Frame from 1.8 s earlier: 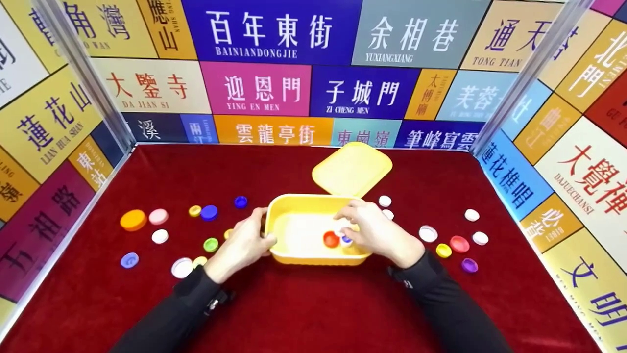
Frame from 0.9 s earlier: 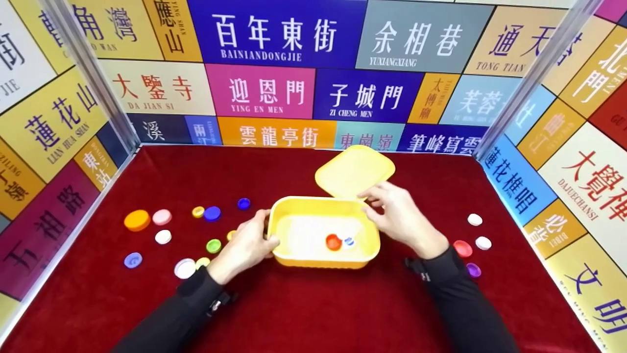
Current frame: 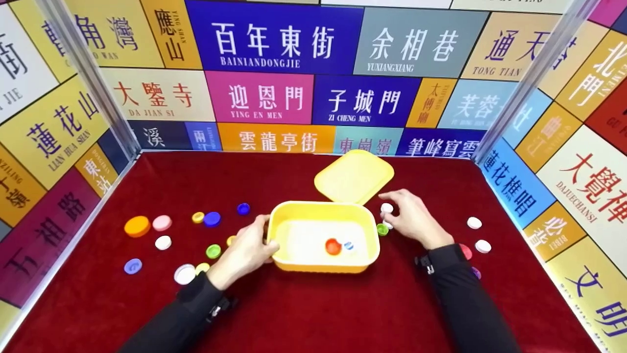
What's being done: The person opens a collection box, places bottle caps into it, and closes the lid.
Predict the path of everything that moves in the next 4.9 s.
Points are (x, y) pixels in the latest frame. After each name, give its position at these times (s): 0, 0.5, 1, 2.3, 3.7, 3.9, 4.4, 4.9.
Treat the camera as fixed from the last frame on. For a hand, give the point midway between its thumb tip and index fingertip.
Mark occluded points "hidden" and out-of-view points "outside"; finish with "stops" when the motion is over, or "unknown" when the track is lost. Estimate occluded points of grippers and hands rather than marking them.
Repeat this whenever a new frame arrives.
white bottle cap: (387, 208) (387, 213) (387, 215) (350, 226) (333, 247) stops
right hand: (388, 200) (385, 208) (388, 210) (348, 222) (352, 220) (361, 212) (386, 202) (396, 217)

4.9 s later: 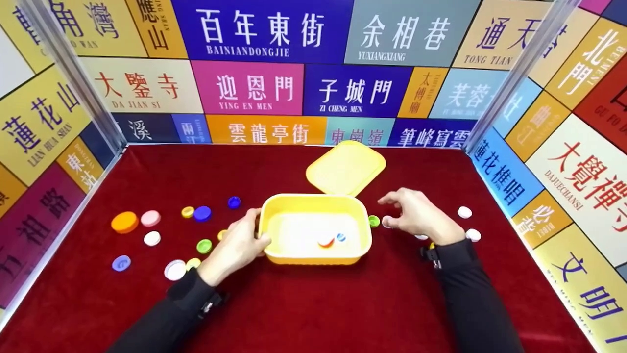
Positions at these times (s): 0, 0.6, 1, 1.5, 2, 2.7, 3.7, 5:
white bottle cap: (388, 222) (389, 221) (389, 214) (371, 202) (343, 224) (346, 250) stops
right hand: (387, 208) (389, 217) (390, 210) (369, 199) (342, 221) (341, 220) (379, 188) (450, 201)

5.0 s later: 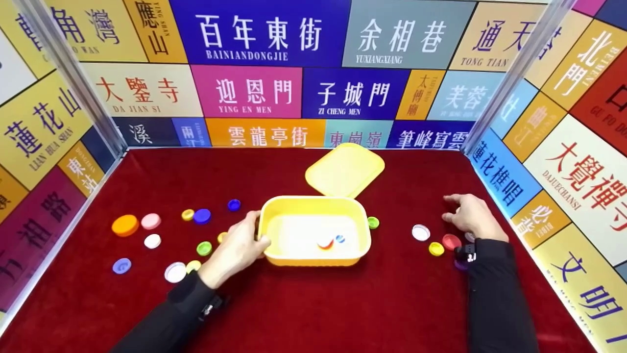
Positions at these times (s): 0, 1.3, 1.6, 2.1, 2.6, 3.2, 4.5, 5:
white bottle cap: hidden (407, 191) (378, 195) (340, 224) (338, 227) (340, 238) stops
right hand: (449, 202) (408, 185) (377, 190) (339, 221) (336, 222) (360, 207) (378, 224) (378, 218)

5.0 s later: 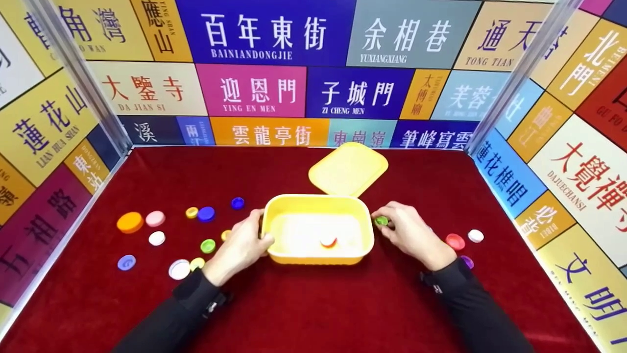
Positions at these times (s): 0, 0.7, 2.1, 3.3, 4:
green bottle cap: (381, 221) (356, 218) (324, 251) stops
right hand: (381, 217) (357, 215) (352, 223) (456, 212) (477, 228)

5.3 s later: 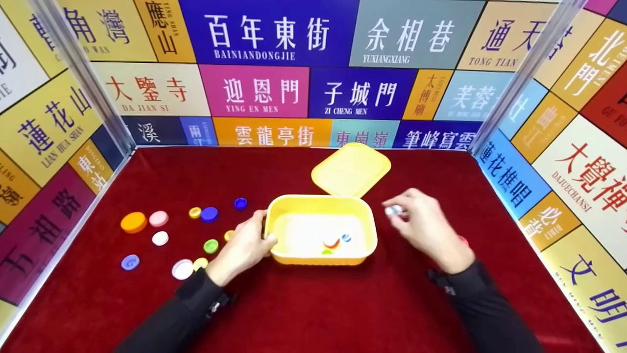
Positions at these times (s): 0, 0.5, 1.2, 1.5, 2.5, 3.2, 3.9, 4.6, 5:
white bottle cap: (394, 211) (349, 225) (347, 229) (347, 240) hidden hidden hidden hidden hidden
wide white bottle cap: (427, 233) (427, 233) (427, 233) (427, 233) (427, 233) (427, 232) (415, 222) (347, 231) (330, 239)
right hand: (392, 205) (349, 222) (347, 224) (349, 220) (409, 206) (424, 225) (413, 215) (344, 229) (340, 233)

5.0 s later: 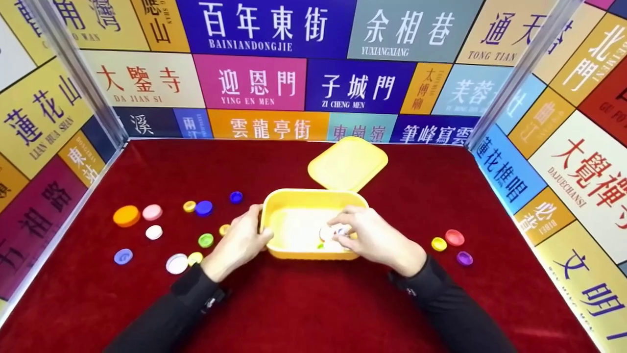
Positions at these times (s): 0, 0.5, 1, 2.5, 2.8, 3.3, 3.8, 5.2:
coral red bottle cap: (455, 237) (455, 237) (455, 237) (455, 237) (454, 237) (454, 236) (453, 237) (330, 227)
right hand: (337, 227) (340, 223) (345, 218) (450, 219) (450, 225) (451, 228) (450, 234) (329, 224)

